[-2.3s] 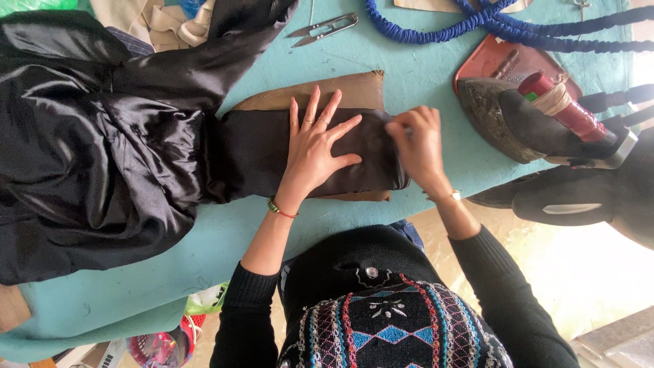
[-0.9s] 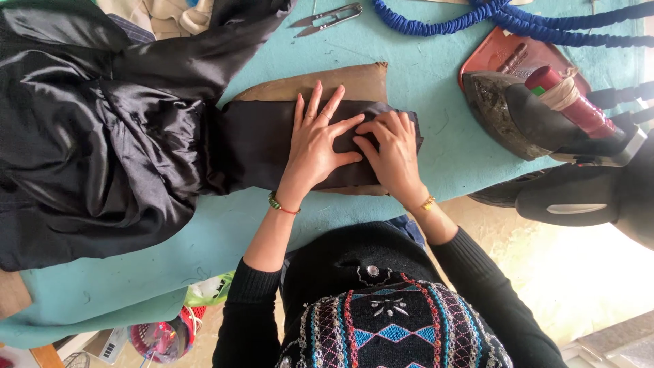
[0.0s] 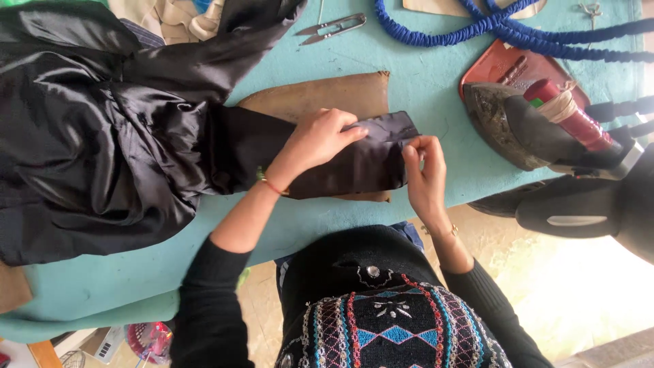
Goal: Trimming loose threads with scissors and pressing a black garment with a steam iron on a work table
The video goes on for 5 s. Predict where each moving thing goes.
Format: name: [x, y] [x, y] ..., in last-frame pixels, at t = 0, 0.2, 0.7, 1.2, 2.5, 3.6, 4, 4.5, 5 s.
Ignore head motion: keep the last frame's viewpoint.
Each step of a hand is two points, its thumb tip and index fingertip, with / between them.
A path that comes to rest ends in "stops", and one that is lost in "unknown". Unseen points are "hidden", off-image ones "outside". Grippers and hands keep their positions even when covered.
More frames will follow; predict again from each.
left hand: [365, 134]/[344, 142] [355, 108]/[355, 127] [349, 120]/[345, 152] [366, 124]/[347, 160] [363, 119]/[347, 154] [359, 110]/[344, 146] [363, 109]/[347, 144] stops
right hand: [409, 147]/[409, 151] [393, 153]/[391, 147] [380, 131]/[380, 128] [383, 129]/[382, 132] [388, 127]/[388, 130] [376, 123]/[380, 124] [384, 117]/[381, 125] [389, 111]/[385, 123] [374, 122]/[375, 122]

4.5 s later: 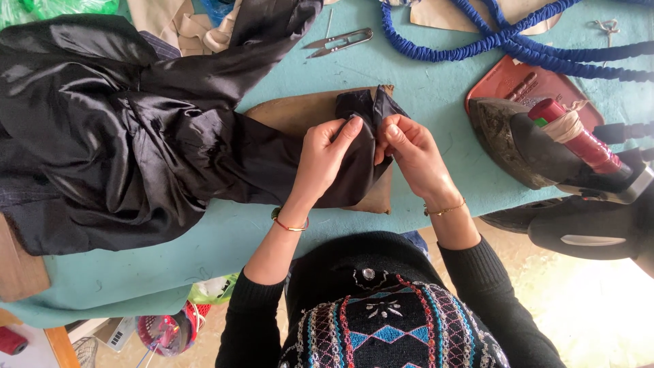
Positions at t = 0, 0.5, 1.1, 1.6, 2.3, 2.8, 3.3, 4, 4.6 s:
metal thread snips: [341, 41] [341, 41] [341, 41] [341, 41] [341, 41] [372, 83] [410, 134] stops
left hand: [359, 120]/[342, 154] [360, 121]/[341, 155] [358, 119]/[340, 154] [353, 119]/[337, 154] [344, 119]/[316, 146] [335, 116]/[308, 142] [364, 114]/[344, 146] [372, 112]/[348, 143] [377, 115]/[347, 143]
right hand: [386, 126]/[383, 137] [372, 136]/[373, 136] [390, 129]/[386, 128] [440, 95]/[439, 104] [383, 50]/[379, 50] [364, 57]/[368, 52] [411, 145]/[424, 136] [409, 150]/[431, 126] [406, 152]/[432, 130]

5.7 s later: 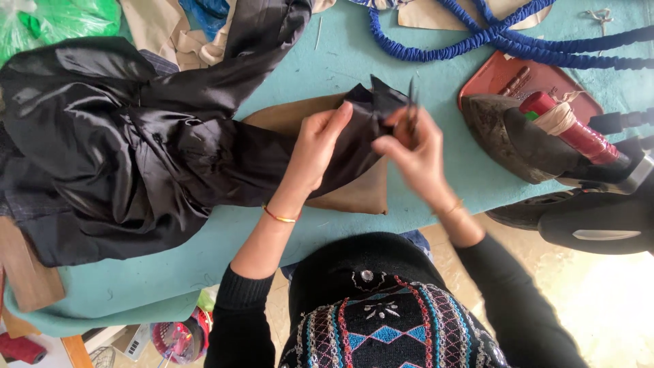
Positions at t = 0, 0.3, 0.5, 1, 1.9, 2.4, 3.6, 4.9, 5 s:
metal thread snips: [412, 108] [419, 124] [421, 127] [420, 107] [395, 140] [396, 139] [396, 118] [415, 114] [418, 115]
left hand: [349, 105]/[350, 135] [354, 120]/[357, 150] [360, 127]/[360, 160] [360, 125]/[353, 160] [353, 120]/[349, 153] [354, 118]/[345, 155] [375, 127]/[363, 149] [355, 134]/[368, 125] [352, 139]/[363, 130]
right hand: [371, 142]/[385, 124] [370, 134]/[388, 121] [374, 131]/[389, 124] [390, 117]/[386, 121] [384, 151]/[402, 144] [387, 151]/[403, 146] [384, 130]/[381, 139] [388, 127]/[387, 132] [388, 126]/[387, 133]

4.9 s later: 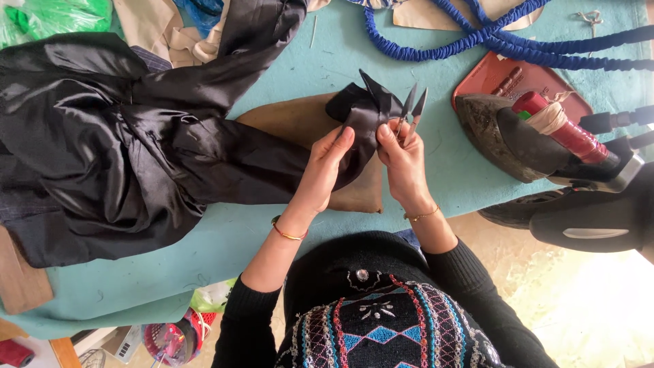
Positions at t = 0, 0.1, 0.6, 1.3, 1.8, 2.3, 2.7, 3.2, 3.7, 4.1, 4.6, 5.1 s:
black satin garment: [168, 144] [168, 145] [168, 148] [164, 146] [127, 170] [144, 176] [132, 191] [142, 183] [181, 157] [178, 156] [185, 160] [185, 160]
metal thread snips: [410, 113] [413, 113] [418, 115] [390, 5] [395, 15] stops
left hand: [351, 133]/[363, 124] [347, 138]/[358, 129] [375, 140]/[359, 122] [252, 189]/[252, 179] [157, 196]/[153, 180] [184, 234]/[172, 208] [192, 193]/[189, 180] [214, 143]/[201, 155] [272, 105]/[257, 98] [335, 192]/[286, 158] [330, 198]/[294, 165] [333, 200]/[306, 178]
right hand: [383, 126]/[382, 131] [383, 125]/[382, 132] [384, 129]/[386, 138] [388, 19]/[394, 3] [325, 141]/[312, 126] [350, 211]/[344, 189] [337, 191]/[321, 168] [422, 219]/[436, 223] [465, 185]/[481, 189] [297, 165]/[276, 144] [328, 121]/[317, 89] [438, 219]/[426, 190]

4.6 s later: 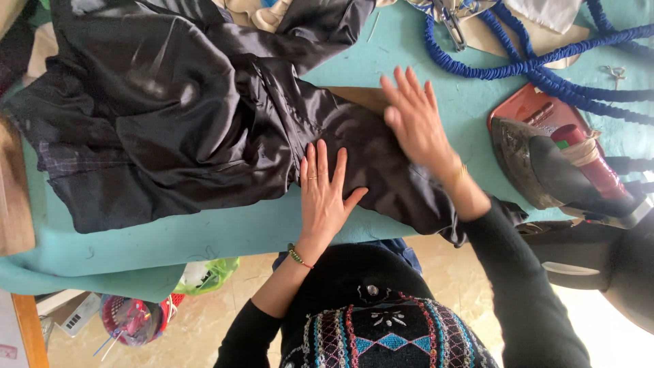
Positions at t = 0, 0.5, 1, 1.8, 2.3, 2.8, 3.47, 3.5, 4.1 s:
black satin garment: [225, 121] [225, 121] [225, 121] [209, 130] [198, 113] [199, 108] stops
steam iron with red handle: [557, 167] [557, 167] [561, 170] [395, 185] [394, 178] [344, 131] [387, 159] [379, 153] [424, 189]
left hand: [369, 189]/[344, 149] [374, 192]/[351, 165] [385, 217]/[375, 198] [250, 124]/[253, 54] [252, 69]/[239, 61] [228, 52]/[227, 60] [224, 53]/[225, 64] stops
right hand: [385, 114]/[382, 80] [463, 228]/[460, 198] [564, 156]/[578, 127] [362, 175]/[392, 157] [367, 169]/[396, 157] [296, 112]/[330, 94] [355, 143]/[389, 131] [344, 135]/[378, 121] [403, 181]/[429, 171]

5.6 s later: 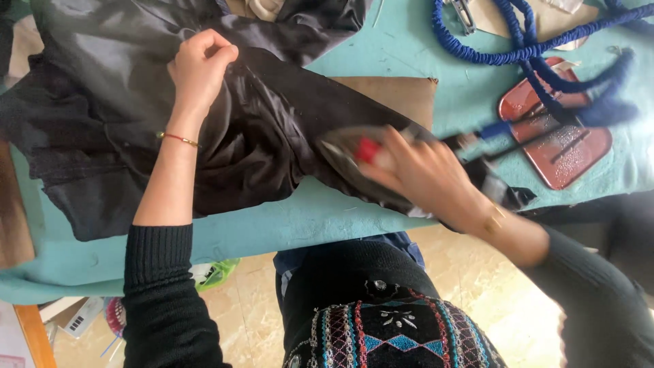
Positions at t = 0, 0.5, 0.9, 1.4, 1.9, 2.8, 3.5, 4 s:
black satin garment: [215, 118] [224, 119] [224, 119] [226, 124] [235, 122] [217, 133] [126, 198] [229, 145]
steam iron with red handle: [399, 169] [474, 221] [399, 159] [416, 175] [560, 217] [581, 152] stops
left hand: [234, 52]/[231, 63] [338, 151]/[335, 129] [310, 162]/[300, 138] [285, 119]/[277, 102] [358, 173]/[357, 135] [278, 73]/[269, 63] outside [345, 84]/[335, 83]
right hand: [364, 172]/[388, 141] [463, 231]/[484, 208] [361, 152]/[396, 135] [386, 175]/[408, 153] [556, 199]/[556, 178] [453, 164]/[458, 169] [358, 287]/[376, 276] [512, 224]/[526, 240]

